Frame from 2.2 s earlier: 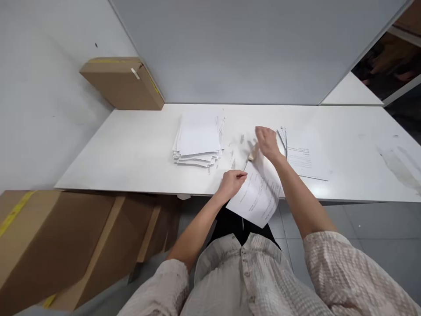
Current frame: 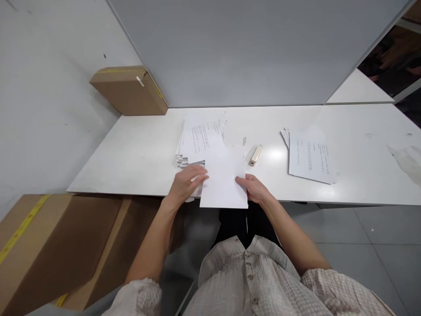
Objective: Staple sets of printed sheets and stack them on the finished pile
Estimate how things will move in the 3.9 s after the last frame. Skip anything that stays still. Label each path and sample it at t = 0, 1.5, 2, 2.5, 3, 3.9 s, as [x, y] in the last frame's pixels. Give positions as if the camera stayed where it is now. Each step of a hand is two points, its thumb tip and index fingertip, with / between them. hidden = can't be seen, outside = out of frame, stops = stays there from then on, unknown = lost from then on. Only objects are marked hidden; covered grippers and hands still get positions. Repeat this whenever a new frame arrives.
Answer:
set of printed sheets: [224, 177] [254, 153] [251, 169] [253, 172] [258, 204] [259, 192]
left hand: [207, 177]/[209, 173] [212, 160]/[210, 146] [223, 163]/[226, 153] [224, 163]/[229, 166] [243, 185]/[245, 183] [249, 175]/[253, 174]
right hand: [234, 178]/[232, 179] [262, 179]/[251, 171] [262, 173]/[260, 165] [266, 173]/[263, 169] [269, 195]/[265, 192] [275, 147]/[275, 143]

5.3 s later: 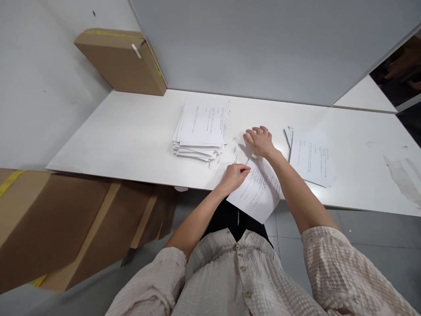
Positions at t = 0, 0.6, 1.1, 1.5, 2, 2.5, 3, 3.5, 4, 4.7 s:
set of printed sheets: [257, 190] [264, 200] [291, 172] [310, 153] [312, 157] stops
set of printed sheets: [203, 124] [203, 124] [203, 124] [203, 124] [203, 127] [238, 180] [240, 202] [240, 201] [254, 195] [269, 174]
left hand: [249, 170]/[252, 169] [252, 183]/[254, 179] [214, 160]/[216, 153] [204, 146]/[204, 135] [204, 144]/[203, 146] [227, 194]/[229, 188] [209, 146]/[211, 149] [225, 196]/[231, 193] [228, 189]/[221, 168] [234, 161]/[235, 155]
right hand: [247, 134]/[247, 131] [287, 204]/[283, 200] unknown

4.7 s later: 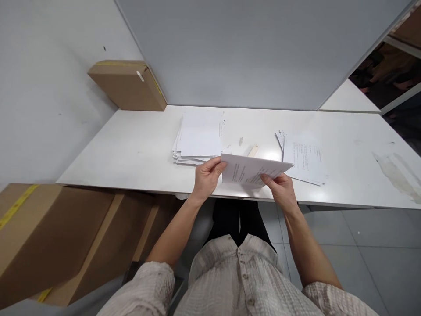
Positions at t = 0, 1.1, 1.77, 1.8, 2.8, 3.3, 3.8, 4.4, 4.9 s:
set of printed sheets: [253, 171] [246, 200] [254, 194] [254, 194] [250, 189] [251, 189] [250, 193] [305, 156] [304, 157]
left hand: [226, 164]/[227, 159] [234, 175]/[233, 168] [245, 171]/[248, 170] [245, 171]/[248, 170] [245, 170]/[248, 169] [245, 171]/[248, 169] [237, 177]/[239, 175] [237, 180]/[238, 175] [204, 157]/[201, 146]
right hand: [262, 176]/[260, 170] [257, 195]/[255, 192] [272, 191]/[272, 196] [275, 190]/[275, 196] [240, 148]/[241, 145] [241, 149]/[241, 144] [279, 175]/[275, 178] [317, 144]/[321, 141] [239, 160]/[242, 153]

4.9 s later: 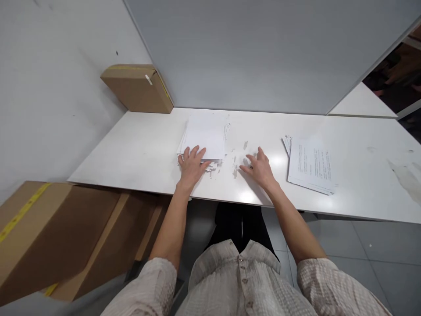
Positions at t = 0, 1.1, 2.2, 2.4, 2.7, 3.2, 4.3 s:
set of printed sheets: [205, 138] [241, 200] [245, 205] [247, 206] [257, 204] [268, 203] [276, 203]
left hand: [208, 161]/[205, 150] [204, 201]/[210, 193] [223, 194]/[225, 195] [231, 194]/[229, 190] [238, 194]/[235, 191] [250, 195]/[247, 196] [259, 196]/[260, 192]
right hand: [243, 165]/[247, 158] [257, 203]/[253, 199] [268, 208]/[259, 201] [273, 207]/[263, 200] [274, 207]/[268, 200] [285, 203]/[279, 199] [290, 197]/[288, 197]

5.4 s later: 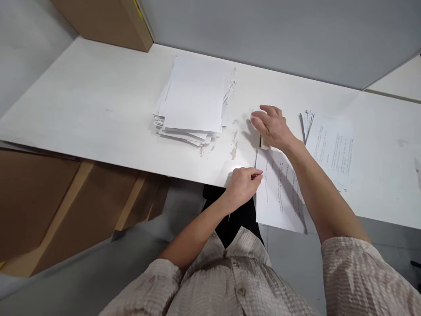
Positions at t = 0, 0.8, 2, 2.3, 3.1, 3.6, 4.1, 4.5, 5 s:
cream stapler: [264, 138] [266, 137] [281, 149] stops
set of printed sheets: [279, 189] [279, 189] [350, 146] [327, 151] [341, 159] stops
set of sheets with blank top page: [195, 97] [195, 97] [195, 97] [195, 97] [221, 132] [236, 169] [237, 169] [267, 168] [245, 189]
left hand: [262, 175]/[268, 175] [261, 176]/[265, 173] [251, 187]/[260, 180] [207, 152]/[208, 141] [212, 169]/[216, 166] [196, 121]/[200, 112] [197, 124]/[197, 129] [207, 165]/[213, 162] [213, 219]/[209, 213]
right hand: [255, 119]/[252, 115] [248, 128]/[248, 123] [372, 147]/[374, 143] [342, 148]/[354, 140] [256, 160]/[240, 159] [250, 174]/[243, 176] [249, 173]/[242, 175] [284, 176]/[273, 171] [259, 192]/[256, 192]

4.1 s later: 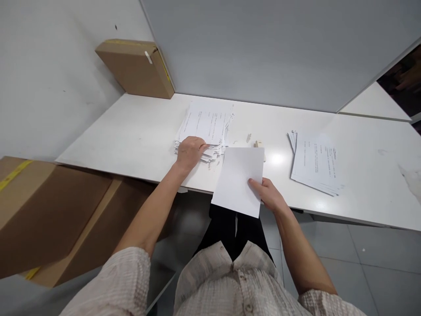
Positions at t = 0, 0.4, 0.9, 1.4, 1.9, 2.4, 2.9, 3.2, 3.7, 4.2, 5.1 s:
set of sheets with blank top page: [239, 180] [265, 177] [247, 196] [240, 192] [246, 210] [253, 213] [283, 171] [273, 166] [272, 168] [280, 166] [280, 199]
left hand: [207, 144]/[206, 148] [215, 174]/[219, 171] [221, 218]/[218, 214] [220, 199]/[216, 204] [226, 219]/[222, 229] [230, 214]/[230, 220] [240, 164]/[245, 159] [240, 163]/[245, 155] [241, 162]/[247, 157] [248, 168]/[248, 170] [263, 184]/[266, 183]
right hand: [249, 179]/[244, 183] [275, 179]/[268, 177] [259, 196]/[257, 198] [254, 192]/[257, 201] [268, 207]/[263, 208] [271, 212]/[266, 205] [304, 176]/[299, 163] [286, 174]/[287, 162] [284, 172]/[287, 161] [292, 171]/[294, 167] [291, 168]/[291, 158]

